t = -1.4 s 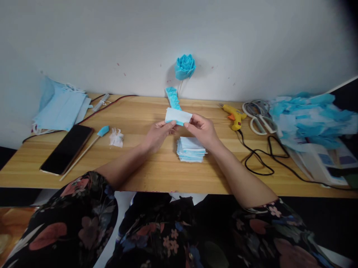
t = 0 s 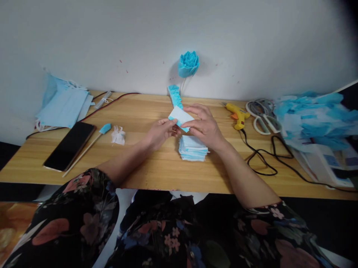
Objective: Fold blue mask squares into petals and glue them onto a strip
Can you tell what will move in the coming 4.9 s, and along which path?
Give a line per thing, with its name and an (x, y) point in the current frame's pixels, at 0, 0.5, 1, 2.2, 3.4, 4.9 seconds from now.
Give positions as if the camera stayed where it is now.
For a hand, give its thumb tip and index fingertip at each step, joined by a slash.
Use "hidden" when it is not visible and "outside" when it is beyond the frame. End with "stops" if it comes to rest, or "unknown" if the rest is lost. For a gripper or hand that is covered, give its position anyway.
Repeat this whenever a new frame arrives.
blue and white mask square: (180, 117) (179, 117) (179, 119) (183, 117) (185, 127) (183, 129)
left hand: (180, 118)/(178, 126) (182, 122)/(178, 127) (184, 124)/(180, 128) (185, 125)/(180, 129) (188, 124)/(182, 129) (183, 122)/(178, 129)
right hand: (188, 126)/(179, 128) (184, 127)/(180, 128) (185, 125)/(187, 126) stops

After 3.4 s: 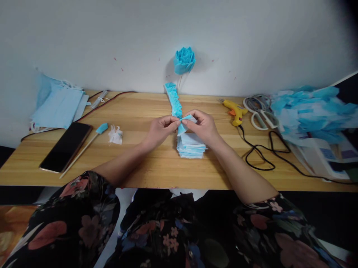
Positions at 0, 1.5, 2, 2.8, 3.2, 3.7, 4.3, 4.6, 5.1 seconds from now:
right hand: (181, 121)/(183, 121) (185, 121)/(182, 122) (187, 122)/(181, 124) (189, 114)/(180, 114) (182, 122)/(181, 127) (177, 126)/(182, 129) (180, 122)/(186, 127) (184, 119)/(186, 126) (179, 125)/(188, 129)

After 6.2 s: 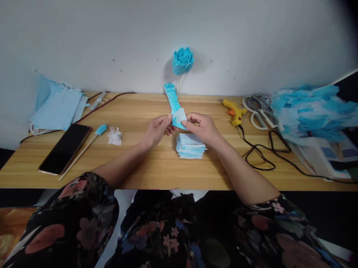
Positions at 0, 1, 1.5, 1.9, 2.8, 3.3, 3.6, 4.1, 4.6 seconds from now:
yellow hot glue gun: (235, 109) (235, 109) (235, 109) (235, 109) (232, 110) (245, 92) (230, 95) (213, 114) (209, 117)
left hand: (175, 113)/(175, 128) (177, 118)/(168, 131) (182, 121)/(175, 128) (179, 121)/(173, 125) (179, 121)/(172, 126) (178, 121)/(172, 126) (175, 117)/(170, 125) (176, 117)/(171, 126) (178, 118)/(171, 127)
right hand: (182, 123)/(187, 127) (184, 116)/(187, 129) (181, 123)/(187, 128) (197, 109)/(195, 114) (234, 113)/(232, 118) (240, 93)/(227, 96) (228, 98)/(216, 104) (212, 116)/(206, 129) (207, 119)/(205, 135)

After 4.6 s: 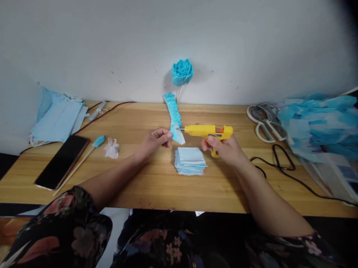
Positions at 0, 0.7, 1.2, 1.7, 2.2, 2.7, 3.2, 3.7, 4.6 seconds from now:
blue and white mask square: (177, 134) (177, 135) (176, 133) (173, 129) (173, 129) (173, 129) (171, 127) (171, 126) (172, 129)
left hand: (175, 133)/(169, 141) (175, 134)/(169, 142) (174, 132)/(168, 141) (171, 129)/(166, 137) (171, 129)/(166, 138) (171, 129)/(166, 137) (170, 126)/(165, 136) (169, 125)/(164, 135) (170, 128)/(166, 137)
right hand: (206, 136)/(204, 150) (202, 136)/(208, 148) (200, 139)/(207, 150) (202, 139)/(207, 150) (200, 140)/(210, 152) (198, 142)/(209, 150) (199, 144)/(206, 153) (204, 139)/(202, 147) (203, 138)/(202, 145)

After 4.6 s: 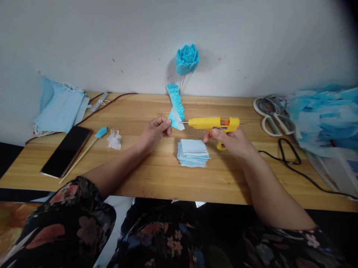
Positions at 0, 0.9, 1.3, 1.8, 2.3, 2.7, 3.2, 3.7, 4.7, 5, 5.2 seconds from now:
blue and white mask square: (176, 120) (176, 121) (176, 120) (177, 122) (177, 124) (177, 127) (176, 129) (176, 128) (176, 124) stops
yellow hot glue gun: (215, 124) (209, 129) (215, 125) stops
right hand: (208, 129)/(206, 137) (203, 133)/(202, 143) (209, 130)/(206, 136) (209, 131)/(206, 139) (210, 130)/(206, 137) (212, 131)/(206, 141) (212, 133)/(206, 143) unknown

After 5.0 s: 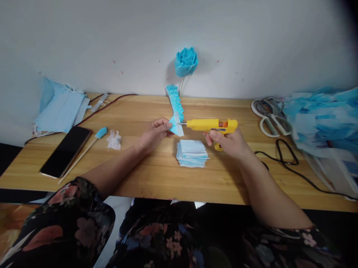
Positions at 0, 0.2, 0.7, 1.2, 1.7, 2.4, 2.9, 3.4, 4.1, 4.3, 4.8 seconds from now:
blue and white mask square: (176, 125) (176, 125) (176, 125) (176, 125) (174, 122) (175, 123) (175, 123) (174, 120) (171, 116) stops
yellow hot glue gun: (213, 126) (213, 126) (213, 126) (213, 126) (218, 125) (213, 127) (211, 129) (216, 123) (214, 124) (215, 124) (230, 110)
left hand: (172, 123)/(169, 128) (172, 123)/(169, 129) (173, 124)/(169, 129) (172, 124)/(170, 129) (170, 121)/(167, 127) (171, 121)/(167, 128) (171, 122)/(168, 128) (171, 120)/(167, 126) (169, 116)/(164, 124) stops
right hand: (207, 130)/(211, 144) (207, 130)/(212, 143) (204, 130)/(214, 143) (204, 131)/(214, 141) (209, 130)/(211, 141) (204, 133)/(214, 143) (201, 136)/(209, 140) (213, 127)/(206, 136) (212, 129)/(205, 136) (215, 130)/(205, 134) (233, 104)/(218, 116)

